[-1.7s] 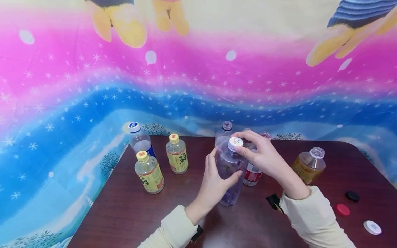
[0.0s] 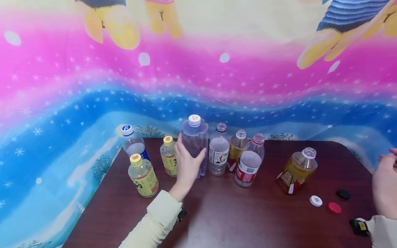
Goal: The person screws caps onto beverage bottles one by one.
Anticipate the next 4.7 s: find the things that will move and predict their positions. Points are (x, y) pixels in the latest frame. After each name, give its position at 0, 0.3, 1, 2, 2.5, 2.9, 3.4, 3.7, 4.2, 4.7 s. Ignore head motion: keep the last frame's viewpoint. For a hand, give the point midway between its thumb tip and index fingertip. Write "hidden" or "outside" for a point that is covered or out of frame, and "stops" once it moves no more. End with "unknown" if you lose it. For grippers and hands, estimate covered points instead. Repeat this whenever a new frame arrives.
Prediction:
clear bottle with white label: (218, 150) (218, 150) (218, 150) (218, 150) (218, 150) (218, 150) (218, 150) (220, 152) (220, 151) (220, 164)
black bottle cap: (343, 194) (343, 194) (343, 194) hidden hidden hidden (344, 181) (344, 172) (346, 164) (341, 155)
left hand: (194, 141) (196, 137) (194, 135) (193, 135) (192, 135) (201, 138) (224, 140) (222, 139) (222, 140) (220, 148)
right hand: (395, 153) (376, 168) (355, 189) unknown

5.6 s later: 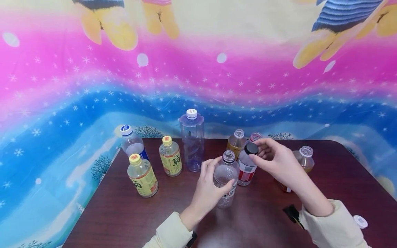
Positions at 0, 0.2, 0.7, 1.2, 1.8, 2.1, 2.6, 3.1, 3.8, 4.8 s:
black bottle cap: (251, 148) (243, 151) (234, 154) stops
right hand: (255, 152) (245, 155) (237, 158) (237, 158) (235, 158) (234, 157) stops

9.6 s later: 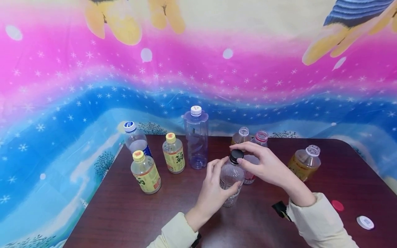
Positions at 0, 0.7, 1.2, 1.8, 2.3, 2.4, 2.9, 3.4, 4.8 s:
clear bottle with white label: (231, 178) (231, 178) (231, 178) (232, 179) (231, 178) (231, 178) (231, 178) (231, 178) (222, 177)
black bottle cap: (236, 155) (237, 155) (237, 155) (236, 155) (236, 155) (236, 154) (236, 155) (236, 155) (224, 153)
left hand: (237, 170) (237, 171) (237, 170) (236, 170) (236, 170) (236, 170) (236, 170) (236, 171) (226, 167)
right hand: (236, 154) (232, 155) (235, 157) (233, 156) (237, 156) (237, 156) (234, 155) (235, 156) (254, 157)

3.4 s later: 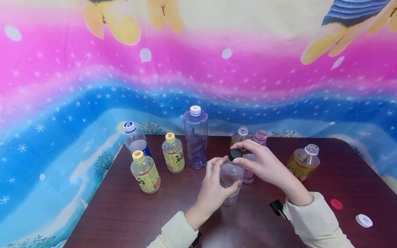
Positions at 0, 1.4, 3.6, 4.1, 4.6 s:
clear bottle with white label: (231, 178) (222, 177) (184, 162) stops
black bottle cap: (235, 154) (224, 152) (181, 139) stops
red bottle cap: (336, 204) (336, 204) hidden hidden (339, 195)
left hand: (236, 170) (225, 167) (182, 153) (238, 165) (252, 151)
right hand: (234, 156) (253, 156) unknown

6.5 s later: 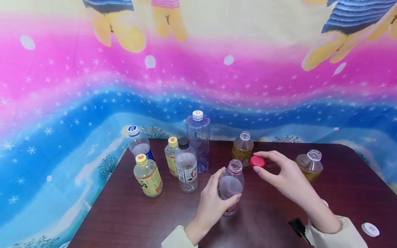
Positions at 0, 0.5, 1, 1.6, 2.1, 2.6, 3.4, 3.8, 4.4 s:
clear bottle with red label: (231, 187) (231, 188) (231, 187) (230, 187) (231, 187) (230, 187) (230, 188) (228, 184) (217, 171)
red bottle cap: (257, 161) (241, 160) (237, 163) (236, 164) (236, 163) (235, 164) (237, 165) (231, 160) (219, 148)
left hand: (235, 181) (235, 182) (235, 182) (235, 183) (235, 183) (234, 182) (232, 189) (228, 185) (217, 172)
right hand: (257, 162) (241, 161) (236, 164) (238, 165) (238, 164) (236, 165) (238, 165) (251, 168) (295, 188)

